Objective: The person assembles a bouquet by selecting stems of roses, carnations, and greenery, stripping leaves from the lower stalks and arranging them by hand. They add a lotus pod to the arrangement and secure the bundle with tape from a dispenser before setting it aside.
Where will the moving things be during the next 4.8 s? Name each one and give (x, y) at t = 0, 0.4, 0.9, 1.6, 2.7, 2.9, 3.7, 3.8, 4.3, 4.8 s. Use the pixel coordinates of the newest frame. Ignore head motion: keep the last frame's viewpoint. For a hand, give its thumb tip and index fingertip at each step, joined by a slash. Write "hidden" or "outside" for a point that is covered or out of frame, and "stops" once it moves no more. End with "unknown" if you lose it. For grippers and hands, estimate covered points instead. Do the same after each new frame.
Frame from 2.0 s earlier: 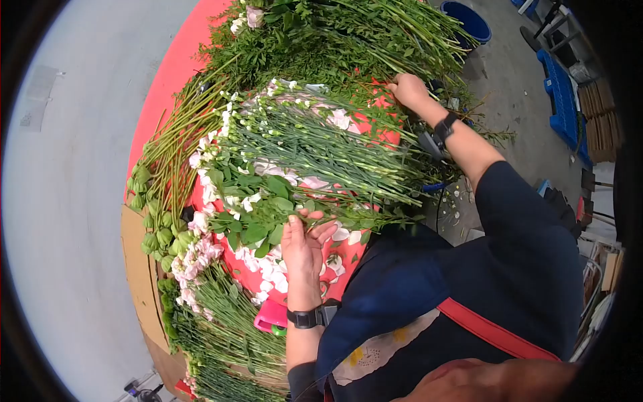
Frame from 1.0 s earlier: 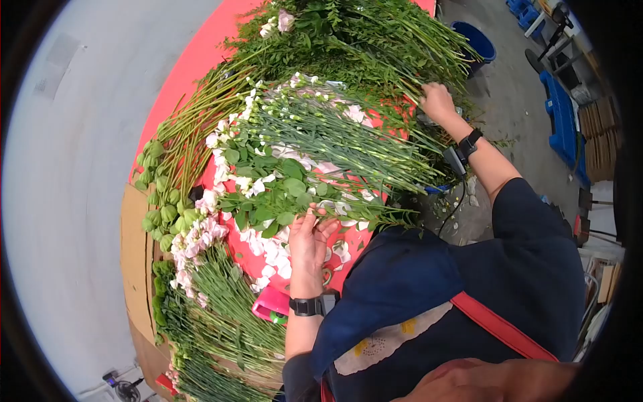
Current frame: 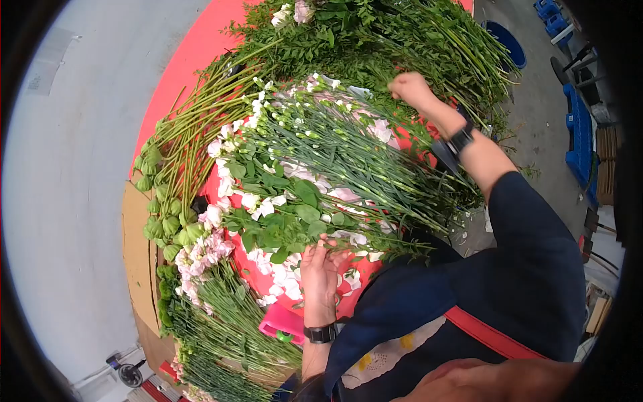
mixed flower bouquet: (347, 244) (356, 242) (348, 269) (327, 296) (334, 279) (335, 281) (308, 330) (308, 333) (308, 340) (302, 345)
leafy greenery sprig: (377, 80) (386, 215) (372, 263) (350, 301) hidden hidden hidden hidden hidden hidden
white roses with leafy stems: hidden hidden hidden hidden hidden (281, 253) (282, 245) (283, 242) (255, 237) (251, 241)
left hand: (320, 244)/(323, 238) (340, 232)/(347, 223) (313, 262)/(320, 250) (291, 274)/(306, 261) (317, 267)/(328, 249) (325, 271)/(333, 247) (291, 319)/(305, 311) (288, 324)/(302, 316) (288, 333)/(301, 326) (286, 338)/(297, 332)
right hand: (389, 87)/(393, 93) (428, 259)/(431, 258) (412, 283)/(414, 281) (389, 313)/(398, 308) (411, 221)/(413, 215) (383, 267)/(384, 262) (353, 238)/(360, 227) (357, 232)/(363, 224) (309, 230)/(311, 223) (306, 242)/(307, 225)

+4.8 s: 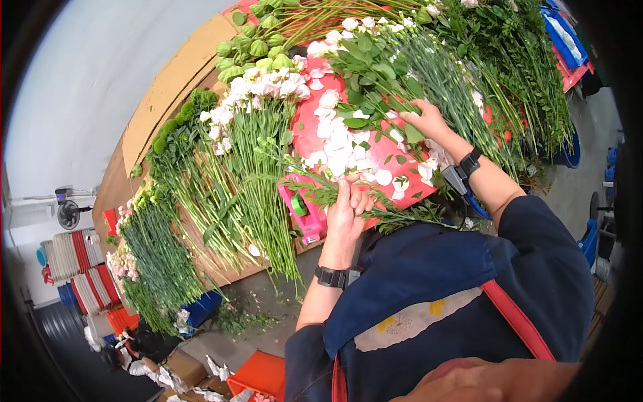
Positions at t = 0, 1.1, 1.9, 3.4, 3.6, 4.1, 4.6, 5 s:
mixed flower bouquet: (350, 199) (324, 182) (266, 193) (252, 262) (254, 312) (250, 361) (229, 344) (204, 312)
white roses with leafy stems: (372, 75) (297, 170) hidden hidden hidden hidden hidden hidden
green lotus pod stem: hidden hidden hidden (197, 241) (200, 297) (201, 353) (181, 325) (165, 299)
left hand: (338, 180)/(357, 178) (329, 178)/(342, 169) (273, 185)/(293, 170) (275, 250)/(281, 240) (266, 301)/(270, 295) (254, 358)/(260, 343) (244, 331)/(240, 325) (205, 309)/(211, 306)
right hand: (404, 114)/(409, 106) (383, 209)/(383, 198) (413, 63)/(416, 64) (288, 267)/(284, 262) (254, 307)/(253, 303) (221, 368)/(219, 364) (189, 347)/(189, 344) (203, 252)/(201, 247)

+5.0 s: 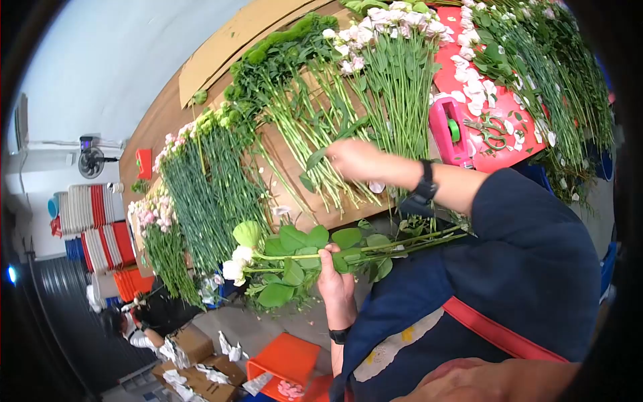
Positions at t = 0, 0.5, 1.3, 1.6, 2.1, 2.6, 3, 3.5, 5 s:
mixed flower bouquet: (316, 256) (306, 224) (270, 213) (254, 217) (228, 250) (215, 261) (214, 266) (211, 272) (203, 298)
green lotus pod stem: (247, 234) (248, 186) (236, 163) (224, 179) (197, 219) (183, 233) (182, 242) (182, 251) (180, 286)
pink lisianthus stem: hidden (378, 95) (277, 130) (235, 199) hidden hidden hidden hidden hidden
green pompom dianthus stem: hidden hidden hidden hidden hidden hidden (265, 102) (203, 249) hidden
left hand: (319, 252)/(329, 247) (314, 219)/(326, 216) (280, 211)/(296, 224) (268, 215)/(280, 215) (238, 242)/(249, 255) (224, 255)/(237, 266) (222, 260)/(235, 271) (220, 269)/(234, 268) (209, 294)/(217, 294)
right hand: (337, 164)/(331, 159) (384, 134)/(388, 134) (324, 212)/(326, 200) (305, 245)/(304, 235) (289, 142)/(296, 139) (292, 142)/(298, 139) (287, 130)/(289, 123) (273, 270)/(272, 267) (226, 294)/(231, 288)

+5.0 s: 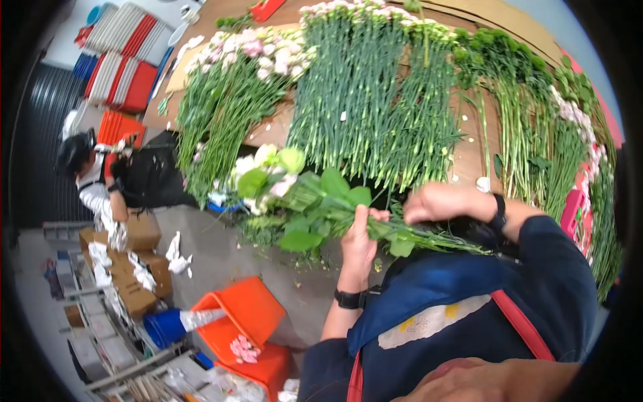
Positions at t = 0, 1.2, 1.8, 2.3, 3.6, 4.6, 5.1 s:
mixed flower bouquet: (332, 206) (376, 177) (508, 168) (573, 261) (560, 246) (568, 242) (575, 269)
green lotus pod stem: (291, 160) (355, 119) hidden hidden hidden hidden hidden
left hand: (359, 205)/(374, 214) (416, 191)/(423, 186) (541, 226)/(537, 218) (572, 305)/(574, 297) (567, 253)/(565, 243) (574, 254)/(576, 246) (586, 273)/(579, 269)
right hand: (410, 223)/(411, 217) (457, 230)/(454, 219) (515, 250)/(519, 232) (547, 290)/(552, 285) (587, 249)/(585, 249) (570, 257)/(565, 257) (588, 292)/(582, 291)

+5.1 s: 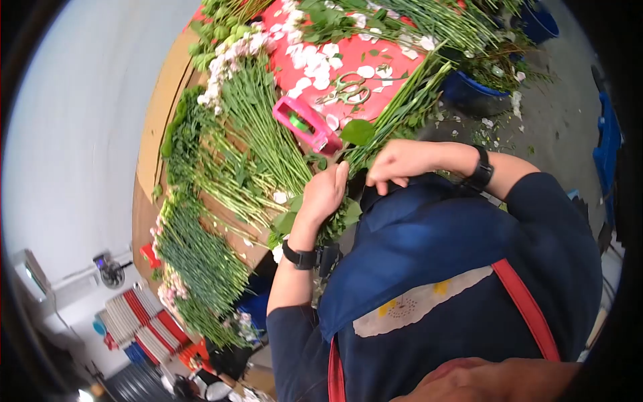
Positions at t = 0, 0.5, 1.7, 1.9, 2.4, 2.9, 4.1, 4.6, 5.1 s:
mixed flower bouquet: (357, 161) (416, 120) outside outside outside stops
bunch of white carnation stems: hidden hidden hidden hidden hidden outside (360, 4) outside outside
left hand: (345, 166)/(340, 175) (380, 139)/(393, 172) (390, 1)/outside outside (404, 6)/outside outside (369, 0)/(373, 4) outside outside
right hand: (374, 178)/(371, 185) (410, 129)/(381, 126) outside outside outside outside outside/(402, 1) outside outside/(411, 3)

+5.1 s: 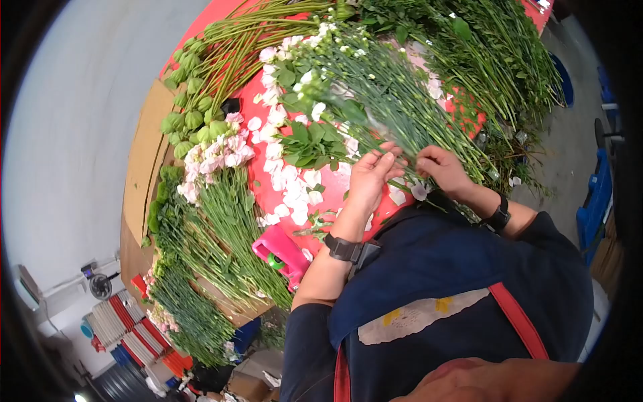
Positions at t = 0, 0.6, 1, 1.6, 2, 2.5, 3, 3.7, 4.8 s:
bunch of white carnation stems: (372, 146) (370, 159) (364, 166) (354, 174) (364, 162) (378, 169) (355, 182) (339, 208) (327, 243)
bundle of fern-like greenery: hidden (470, 82) (470, 82) (449, 64) (441, 77) (483, 47) (474, 46) stops
leafy greenery sprig: hidden hidden hidden hidden hidden (450, 89) (439, 85) (343, 193) (323, 205)
left hand: (390, 153)/(394, 146) (386, 161)/(386, 157) (380, 167)/(379, 165) (372, 173)/(372, 173) (377, 161)/(378, 161) (391, 161)/(394, 159) (364, 171)/(372, 172) (351, 196)/(359, 184) (338, 250)/(350, 227)
right hand: (420, 161)/(417, 163) (448, 84)/(445, 73) (457, 64)/(451, 51) (436, 49)/(443, 42) (462, 114)/(455, 100) (514, 118)/(518, 111) (457, 106)/(463, 105) (432, 251)/(442, 246) (390, 245)/(398, 239)

